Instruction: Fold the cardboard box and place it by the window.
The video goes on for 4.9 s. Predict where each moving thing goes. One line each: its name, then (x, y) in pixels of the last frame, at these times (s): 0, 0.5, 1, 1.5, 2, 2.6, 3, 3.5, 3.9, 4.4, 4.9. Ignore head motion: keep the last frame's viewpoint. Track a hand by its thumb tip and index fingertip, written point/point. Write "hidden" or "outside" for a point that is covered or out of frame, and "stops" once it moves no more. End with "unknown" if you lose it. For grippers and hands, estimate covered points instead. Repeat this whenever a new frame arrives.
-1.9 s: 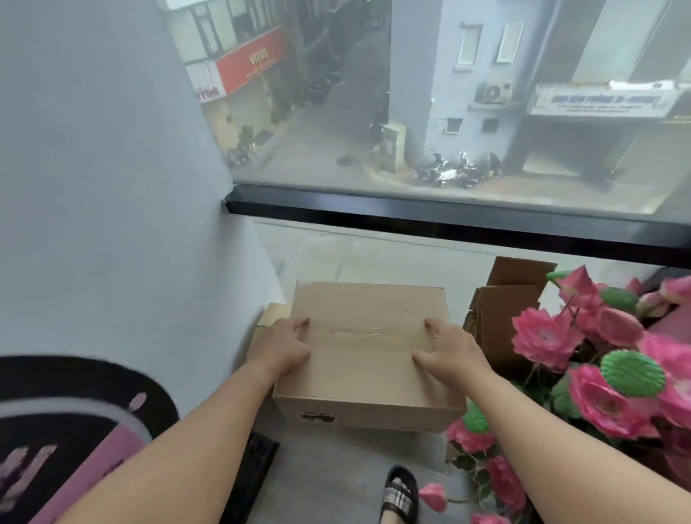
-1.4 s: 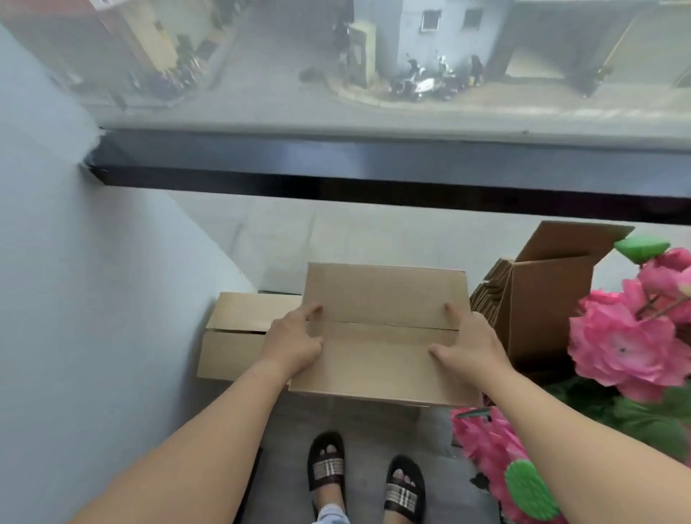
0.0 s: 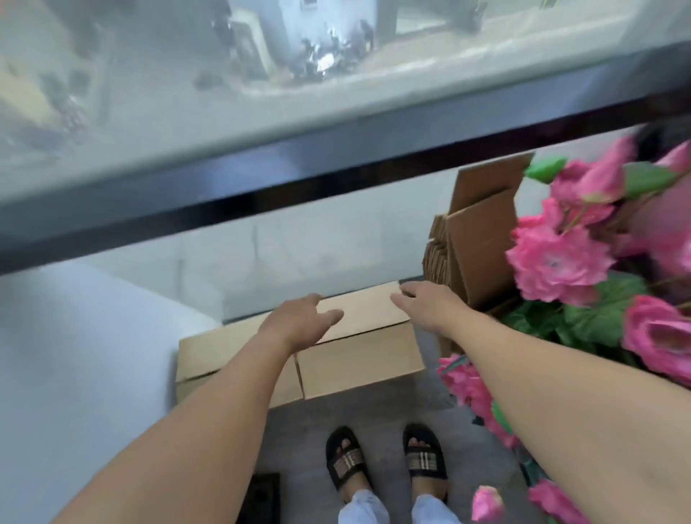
left hand: (341, 310)/(320, 295) (526, 283)/(480, 262) outside unknown
right hand: (395, 292)/(403, 289) (642, 335)/(618, 337) outside unknown

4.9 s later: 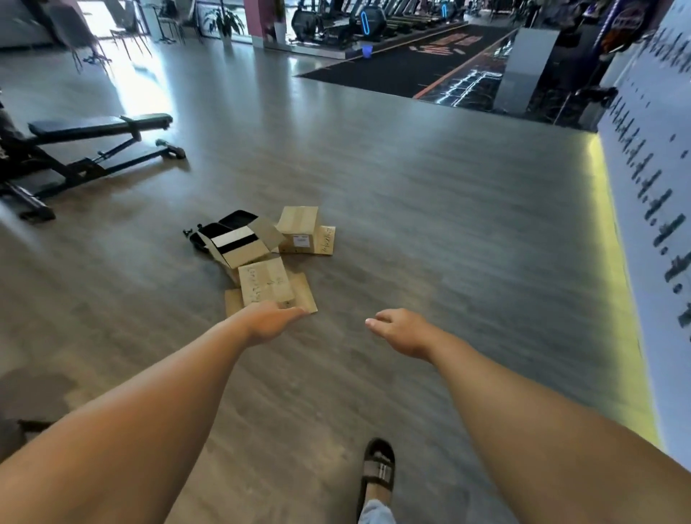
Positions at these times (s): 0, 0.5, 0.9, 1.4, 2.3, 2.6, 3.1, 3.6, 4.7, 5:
PICO cardboard box with handwritten 8/20: (267, 285) (267, 285) (267, 285) (267, 285) (272, 290) (265, 297) (246, 298) (237, 296) (254, 312) (251, 311)
left hand: (306, 306)/(288, 309) (293, 212)/(280, 227) (267, 192)/(262, 207) (264, 224)/(263, 238) (266, 301)/(267, 306) (257, 309)/(255, 312) (247, 313)/(238, 314) (252, 328)/(245, 326) (251, 333)/(258, 333) (260, 331)/(259, 330)
right hand: (365, 321)/(374, 324) (331, 210)/(337, 216) (294, 186)/(300, 191) (281, 214)/(282, 217) (276, 266)/(278, 264) (272, 274)/(272, 273) (260, 273)/(251, 269) (253, 264)/(250, 273) (271, 290)/(271, 291) (273, 287)/(272, 289)

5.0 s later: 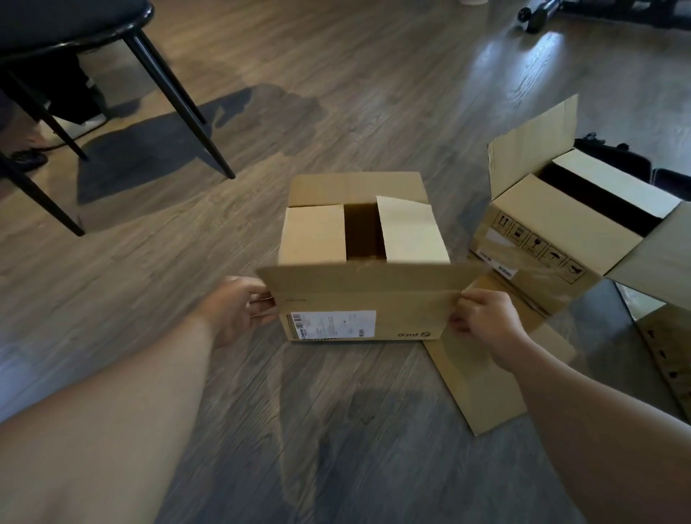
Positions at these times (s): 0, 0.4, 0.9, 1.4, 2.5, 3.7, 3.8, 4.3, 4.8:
PICO cardboard box with handwritten 8/20: (364, 265) (360, 278) (358, 269) (366, 255) (354, 252) (278, 262) (276, 265) (272, 260) (272, 260)
flat cardboard insert sheets: (483, 362) (483, 362) (483, 362) (483, 362) (483, 362) (483, 362) (483, 362) (483, 362) (505, 319)
left hand: (277, 289)/(286, 287) (290, 327)/(287, 309) (313, 295)/(326, 274) (308, 279)/(318, 268) (295, 289)/(289, 284) (344, 295)/(339, 290) (375, 299)/(369, 296) (407, 320)/(404, 316) (402, 311)/(392, 277)
right hand: (460, 307)/(447, 304) (424, 321)/(430, 300) (399, 298)/(414, 261) (442, 266)/(447, 284) (420, 282)/(425, 284) (400, 290)/(409, 273) (426, 293)/(436, 281) (501, 376)/(496, 376) (485, 371)/(494, 364)

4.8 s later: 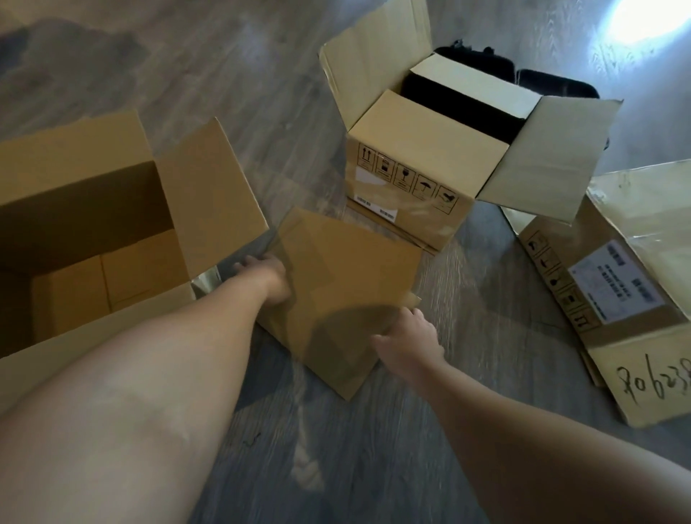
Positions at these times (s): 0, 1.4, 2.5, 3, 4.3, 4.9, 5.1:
PICO cardboard box with handwritten 8/20: (92, 265) (92, 265) (92, 265) (92, 265) (100, 264) (75, 268) (71, 269)
flat cardboard insert sheets: (338, 299) (359, 313) (374, 230) (41, 226) (33, 305) stops
left hand: (278, 291)/(259, 252) (295, 321)/(290, 319) (285, 190)/(264, 191) outside outside outside outside
right hand: (376, 337)/(388, 324) (420, 319)/(423, 305) (448, 243)/(453, 231) (165, 232)/(179, 193) (183, 261)/(203, 240) (176, 214)/(206, 219) (65, 208)/(73, 165)

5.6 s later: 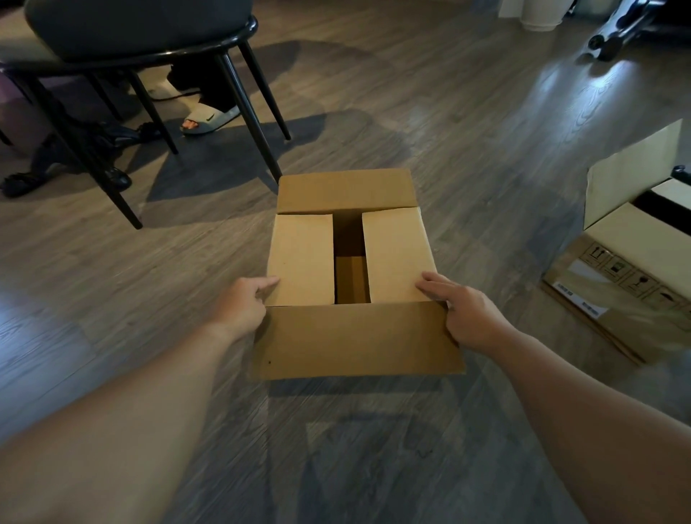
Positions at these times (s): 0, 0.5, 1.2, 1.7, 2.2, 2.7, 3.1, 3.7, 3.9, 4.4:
PICO cardboard box with handwritten 8/20: (351, 270) (415, 272) (432, 277) (484, 315) (499, 323) (504, 331) (508, 329) (450, 290) (412, 246) hidden
left hand: (254, 302)/(279, 275) (328, 303)/(341, 271) (358, 278)/(351, 237) (401, 316)/(408, 269) (417, 314)/(416, 272) (425, 312)/(398, 263) (437, 315)/(434, 264) (383, 275)/(367, 231) (344, 237)/(318, 195) unknown
right hand: (454, 309)/(416, 281) (515, 322)/(487, 299) (511, 298)/(510, 281) (572, 310)/(575, 304) (585, 286)/(598, 273) (585, 321)/(600, 292) (560, 335)/(578, 316) (494, 285)/(514, 255) (460, 234)/(478, 202) unknown

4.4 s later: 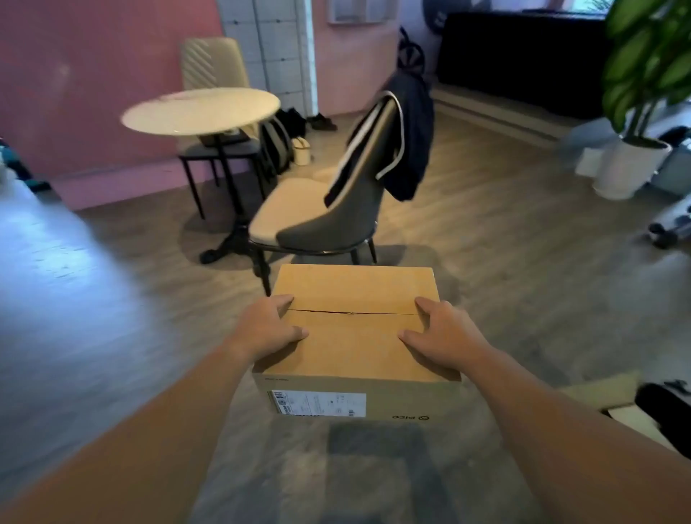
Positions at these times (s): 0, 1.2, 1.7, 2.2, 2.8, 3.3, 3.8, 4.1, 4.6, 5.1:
PICO cardboard box with handwritten 8/20: (354, 335) outside outside outside outside outside outside outside outside outside
left hand: (309, 326)/(291, 291) outside outside outside outside outside outside outside outside outside
right hand: (399, 329)/(417, 297) outside outside outside outside outside outside outside outside outside

